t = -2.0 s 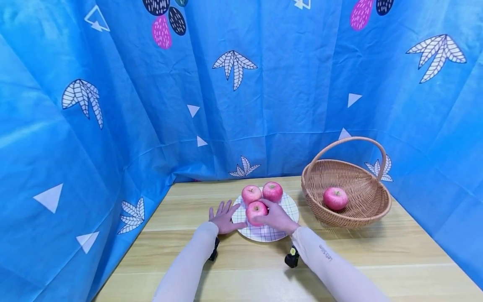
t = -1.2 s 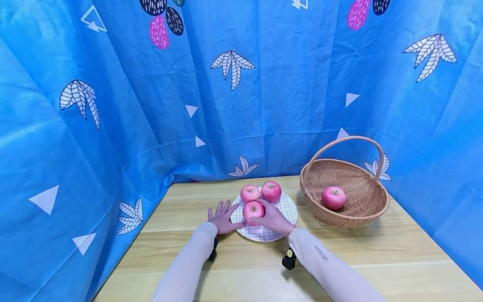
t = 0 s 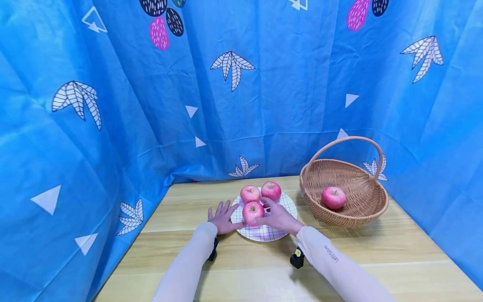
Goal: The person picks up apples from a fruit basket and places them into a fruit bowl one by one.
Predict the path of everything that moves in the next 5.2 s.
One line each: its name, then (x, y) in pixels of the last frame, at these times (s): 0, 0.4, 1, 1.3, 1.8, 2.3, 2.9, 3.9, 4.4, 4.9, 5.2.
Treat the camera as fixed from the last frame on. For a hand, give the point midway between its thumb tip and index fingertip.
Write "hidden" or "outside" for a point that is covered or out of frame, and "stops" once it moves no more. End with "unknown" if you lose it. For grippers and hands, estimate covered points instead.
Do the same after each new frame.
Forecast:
right hand: (254, 210) (258, 211) (265, 212) (271, 212) (284, 210) (296, 206) (304, 200) (316, 188) (322, 183) (328, 178) (330, 177)

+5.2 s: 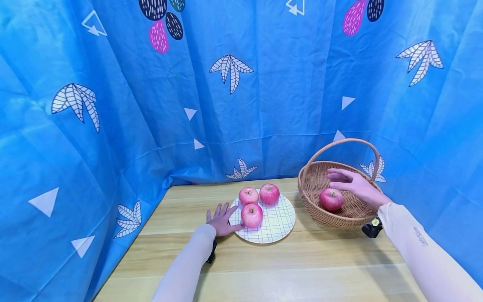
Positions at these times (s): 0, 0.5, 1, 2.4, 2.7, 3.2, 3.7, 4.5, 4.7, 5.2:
right hand: (327, 178) (329, 180) (330, 184) (333, 194) stops

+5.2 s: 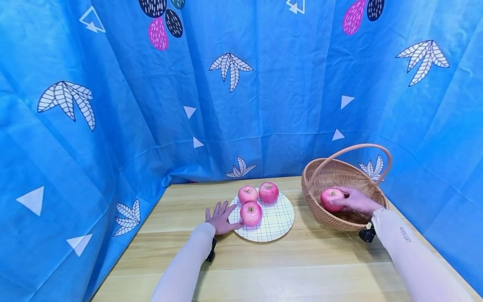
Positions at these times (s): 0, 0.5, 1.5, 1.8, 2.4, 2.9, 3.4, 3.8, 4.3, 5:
red apple: (332, 200) (332, 196) (335, 190) (335, 189) (334, 190) (331, 191) (327, 193) (321, 194) (312, 197) (300, 200)
right hand: (330, 195) (328, 192) (331, 185) (331, 185) (329, 186) (327, 188) (323, 190) (317, 192) (308, 194) (295, 197)

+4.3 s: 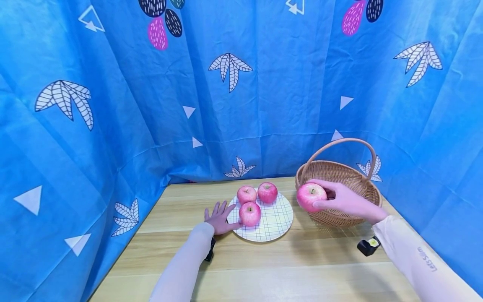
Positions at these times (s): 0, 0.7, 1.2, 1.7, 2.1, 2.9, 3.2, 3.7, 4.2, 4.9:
red apple: (312, 197) (299, 200) (292, 202) (286, 202) (282, 205) (280, 207) (279, 209) (277, 209) stops
right hand: (307, 194) (295, 197) (287, 199) (282, 198) (278, 201) (275, 204) (274, 204) (273, 205) stops

